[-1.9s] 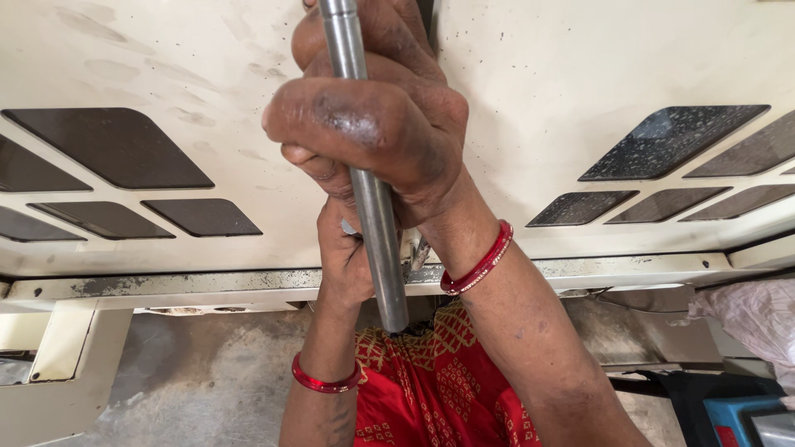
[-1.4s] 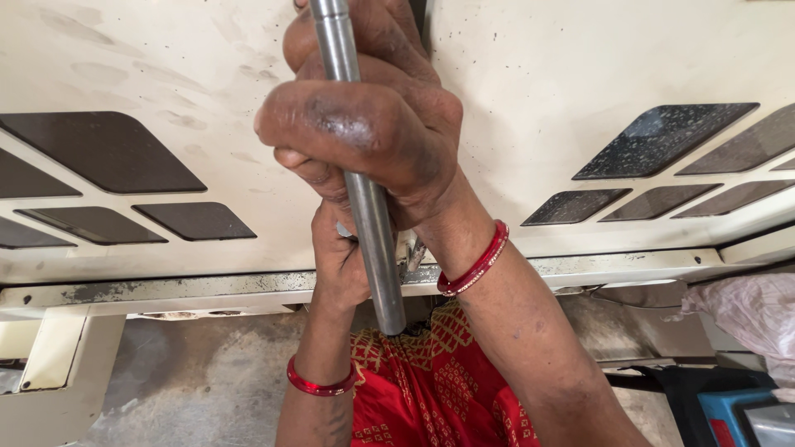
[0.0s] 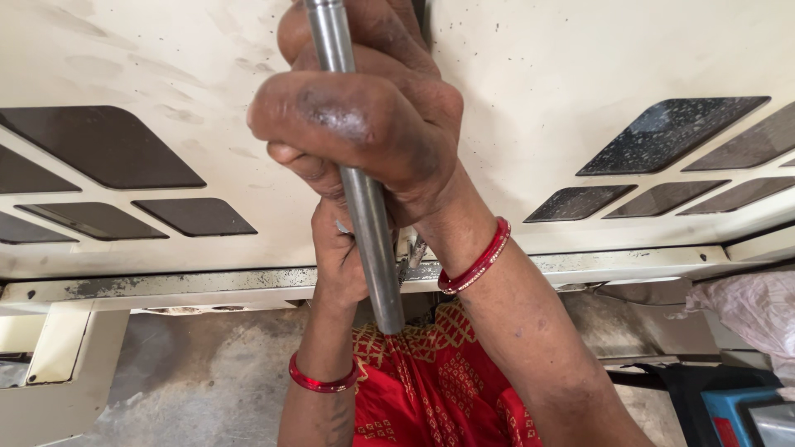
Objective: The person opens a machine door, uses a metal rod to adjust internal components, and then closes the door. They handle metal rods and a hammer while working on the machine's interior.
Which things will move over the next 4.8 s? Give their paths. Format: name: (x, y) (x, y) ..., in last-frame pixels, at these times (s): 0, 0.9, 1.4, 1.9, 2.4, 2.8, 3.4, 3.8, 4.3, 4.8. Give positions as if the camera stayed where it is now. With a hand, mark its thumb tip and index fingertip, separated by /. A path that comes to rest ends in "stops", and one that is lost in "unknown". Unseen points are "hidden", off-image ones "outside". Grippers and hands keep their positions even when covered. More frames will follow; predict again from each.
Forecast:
cream sliding machine door with windows and long handle: (205, 134) (205, 134) (205, 134) (158, 140) (74, 151) outside outside outside outside outside
cream sliding machine door with windows and short handle: (594, 127) (594, 127) (594, 127) (594, 127) (617, 126) (623, 114) (676, 195) (700, 239) hidden hidden
steel rod: (358, 170) (361, 164) (359, 172) (502, 244) (481, 263) (464, 279) (670, 283) (650, 339) (346, 277) (352, 299)
steel rod: (343, 228) (345, 226) (347, 226) (347, 220) (247, 223) (155, 242) outside outside (255, 270) (87, 83)
steel rod: hidden hidden hidden hidden hidden hidden (105, 89) (105, 89) (105, 89) (76, 43)
left hand: (388, 226)/(382, 227) (387, 218)/(375, 225) (386, 219)/(385, 196) (380, 211)/(386, 205) (271, 199)/(284, 196) (137, 199)/(160, 202) outside outside (212, 212)/(229, 206) (152, 60)/(146, 70)
right hand: (282, 147)/(278, 98) (271, 156)/(286, 129) (276, 177)/(287, 143) (467, 213)/(427, 173) (440, 226)/(438, 225) (435, 258)/(449, 244) (646, 240)/(647, 239) (619, 253)/(632, 247) (339, 267)/(330, 260) (341, 295)/(339, 285)

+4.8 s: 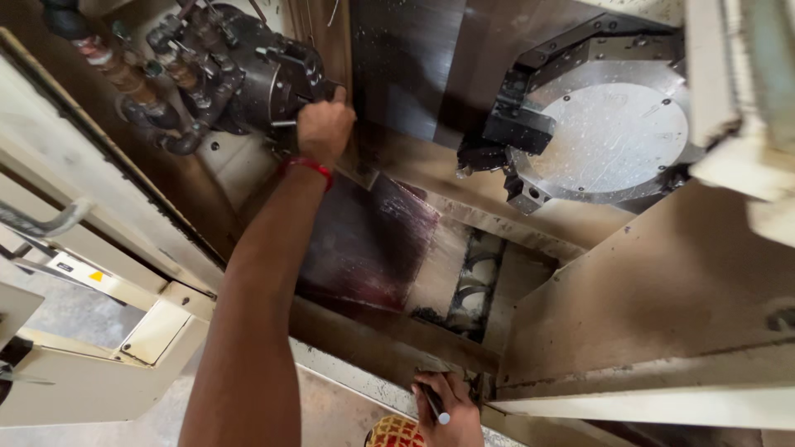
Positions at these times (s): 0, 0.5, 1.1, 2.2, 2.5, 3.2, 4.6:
steel rod: (435, 405) (456, 334) (336, 83) hidden hidden (340, 113) hidden
steel rod: (296, 123) (334, 302) (333, 294) (322, 275) (327, 273) (334, 298) (721, 435)
steel rod: (311, 101) hidden hidden hidden hidden hidden (707, 300)
left hand: (350, 120)/(341, 125) (357, 302)/(374, 288) (352, 301)/(357, 273) (346, 288)/(344, 255) (348, 290)/(350, 257) (346, 291)/(346, 273) (647, 255)/(656, 257)
right hand: (420, 389)/(421, 376) (422, 326)/(431, 318) (373, 83)/(426, 72) unknown

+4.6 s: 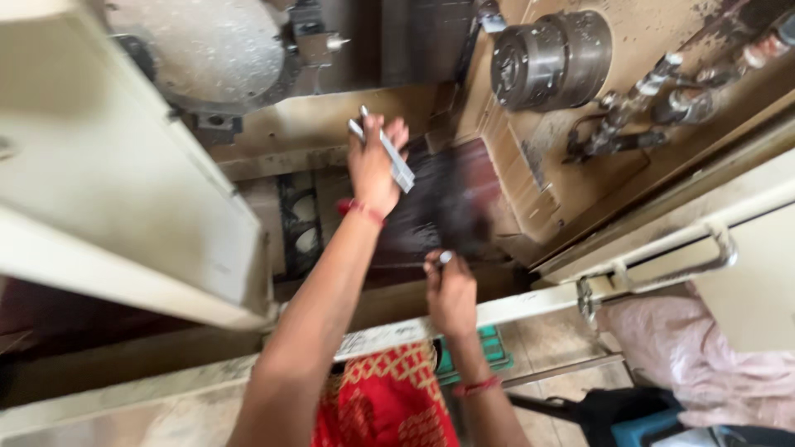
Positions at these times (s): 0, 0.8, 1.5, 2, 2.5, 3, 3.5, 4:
cream sliding machine door with windows and short handle: (696, 255) (696, 255) (696, 255) (696, 255) (696, 255) (696, 255) (633, 263) (538, 308)
steel rod: (443, 262) (505, 20) hidden hidden hidden (504, 90) stops
steel rod: (391, 151) (375, 312) (378, 315) (369, 308) (369, 311) (375, 310) (372, 309) (363, 318)
steel rod: (379, 156) (375, 324) (377, 328) (368, 321) (368, 323) (374, 321) (373, 318) (362, 327)
left hand: (370, 128)/(382, 126) (372, 323)/(374, 305) (373, 327)/(373, 308) (366, 323)/(364, 302) (364, 326)/(363, 305) (371, 324)/(370, 304) (372, 323)/(369, 303) (361, 326)/(358, 308)
right hand: (431, 266)/(435, 261) (523, 45)/(519, 2) (521, 63)/(481, 61) unknown

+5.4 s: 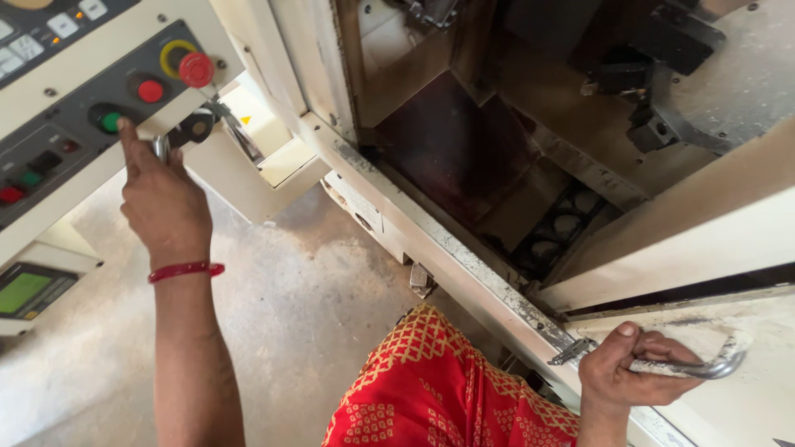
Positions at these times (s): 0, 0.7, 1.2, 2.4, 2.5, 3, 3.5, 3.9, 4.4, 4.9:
cream sliding machine door with windows and long handle: (304, 56) (321, 44) (389, 42) (649, 163) (651, 171) (593, 206) stops
cream sliding machine door with windows and short handle: (720, 366) outside outside outside (793, 383) stops
steel rod: (159, 148) outside (401, 88) (679, 337) (676, 334) (541, 336) (480, 339) (500, 344) (500, 360) (504, 360)
steel rod: hidden outside (423, 79) (715, 351) (712, 350) (553, 340) (485, 356) (519, 362) (536, 403) (531, 404)
left hand: (189, 153)/(163, 137) outside (428, 78)/(427, 74) (719, 361)/(717, 341) (719, 360)/(716, 339) (562, 321)/(566, 318) (476, 330)/(491, 320) (497, 347)/(512, 338) (492, 332)/(523, 330) (497, 346)/(529, 350)
right hand: (631, 331)/(725, 354) (635, 324)/(694, 329) (623, 313)/(642, 322) (614, 322)/(676, 315) (613, 316)/(678, 316) (602, 299)/(644, 299) (489, 368)/(493, 348) (521, 382)/(532, 356) (531, 419)/(545, 389) (531, 418)/(543, 395)

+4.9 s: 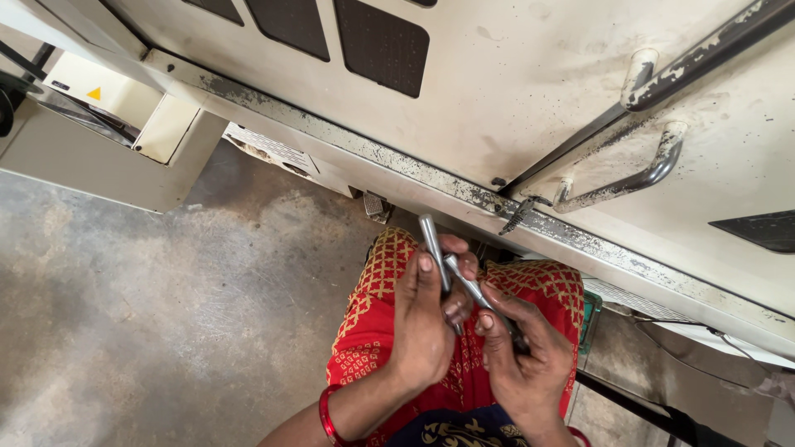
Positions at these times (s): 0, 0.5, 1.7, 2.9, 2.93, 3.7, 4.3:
steel rod: (440, 268) (452, 286) (452, 300) (438, 286) (438, 286) (446, 291) (446, 285)
steel rod: (482, 299) (490, 283) (466, 279) (474, 304) (472, 304) (486, 298) (492, 316)
left hand: (428, 257)/(462, 248) (427, 263)/(478, 245) (446, 265)/(474, 250) (410, 251)/(481, 248) (409, 251)/(480, 249) (412, 253)/(481, 246) (416, 253)/(476, 275)
right hand: (485, 313)/(490, 286) (507, 309)/(501, 281) (469, 302)/(476, 290) (490, 330)/(493, 306) (489, 330)/(492, 306) (508, 324)/(499, 297) (508, 340)/(510, 310)

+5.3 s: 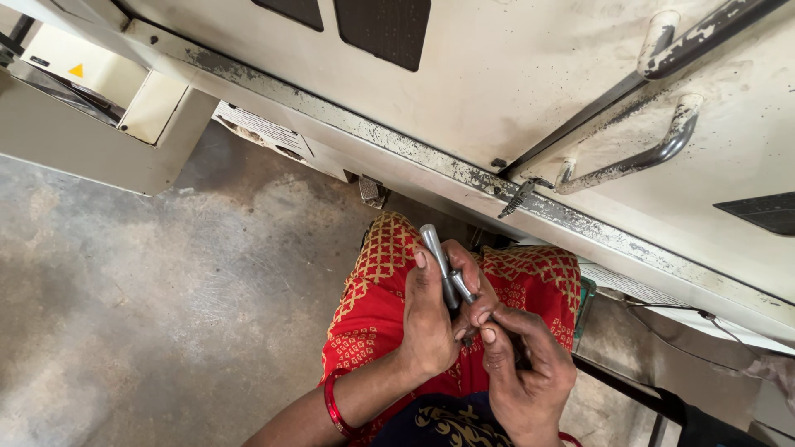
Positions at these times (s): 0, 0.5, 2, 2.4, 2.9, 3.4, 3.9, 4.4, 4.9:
steel rod: (441, 271) (453, 281) (470, 282) (460, 269) (474, 275) (457, 276) (457, 277) (450, 277) (461, 282)
steel rod: (473, 302) (485, 290) (552, 278) (495, 307) (482, 305) (491, 309) (486, 310) (476, 308) (488, 299)
left hand: (409, 251)/(467, 281) (419, 247)/(488, 276) (463, 271)/(497, 271) (445, 260)/(479, 255) (453, 271)/(492, 269) (438, 268)/(480, 265) (443, 276)/(484, 274) (440, 281)/(480, 275) (444, 274)/(492, 266)
right hand: (489, 328)/(494, 312) (505, 311)/(497, 304) (550, 302)/(539, 268) (506, 329)/(505, 296) (495, 331)/(494, 302) (505, 331)/(501, 305) (493, 333)/(495, 301) (486, 329)/(482, 303) (506, 316)/(480, 296)

